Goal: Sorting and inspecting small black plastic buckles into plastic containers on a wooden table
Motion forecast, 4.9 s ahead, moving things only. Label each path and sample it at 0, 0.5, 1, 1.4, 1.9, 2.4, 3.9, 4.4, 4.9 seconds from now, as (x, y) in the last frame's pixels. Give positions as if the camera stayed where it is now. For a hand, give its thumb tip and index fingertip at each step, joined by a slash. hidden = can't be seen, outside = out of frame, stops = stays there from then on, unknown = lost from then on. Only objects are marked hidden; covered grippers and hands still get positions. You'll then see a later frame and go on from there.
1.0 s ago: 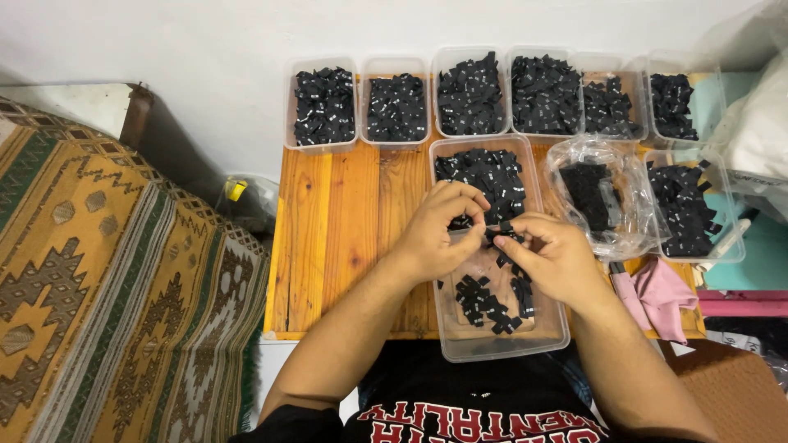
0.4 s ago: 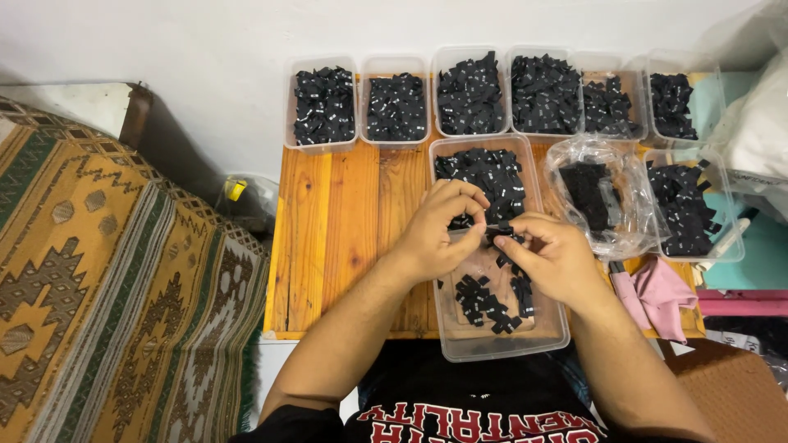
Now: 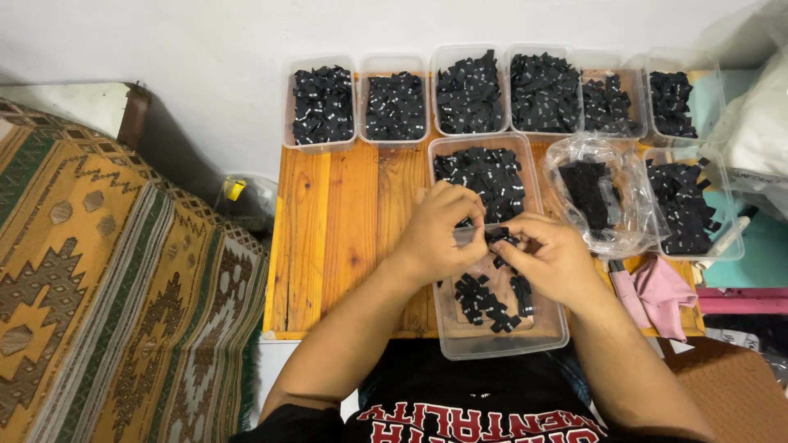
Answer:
left hand: (483, 234)/(475, 232) (475, 235)/(467, 232) (470, 210)/(473, 204) (488, 238)/(492, 228) (489, 236)/(489, 230) (488, 237)/(482, 236) (493, 237)/(491, 234) (491, 232)/(492, 227) (478, 223)/(478, 209)

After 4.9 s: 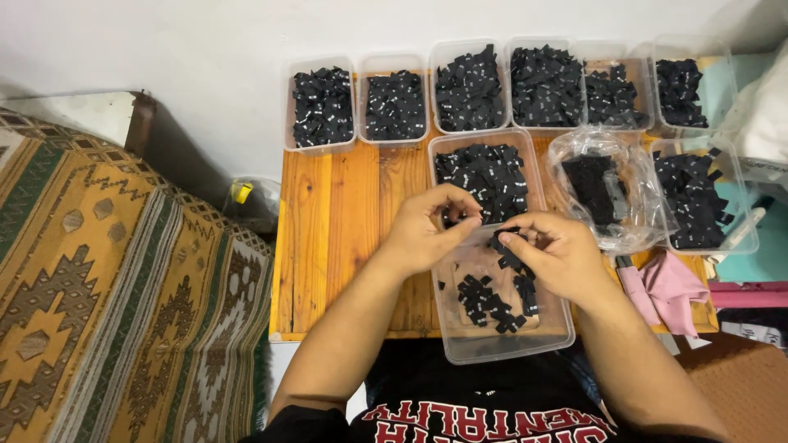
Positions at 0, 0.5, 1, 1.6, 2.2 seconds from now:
left hand: (478, 223)/(478, 208) (467, 201)/(465, 190) (465, 199)/(466, 191) (492, 234)/(488, 231) (492, 237)/(484, 234)

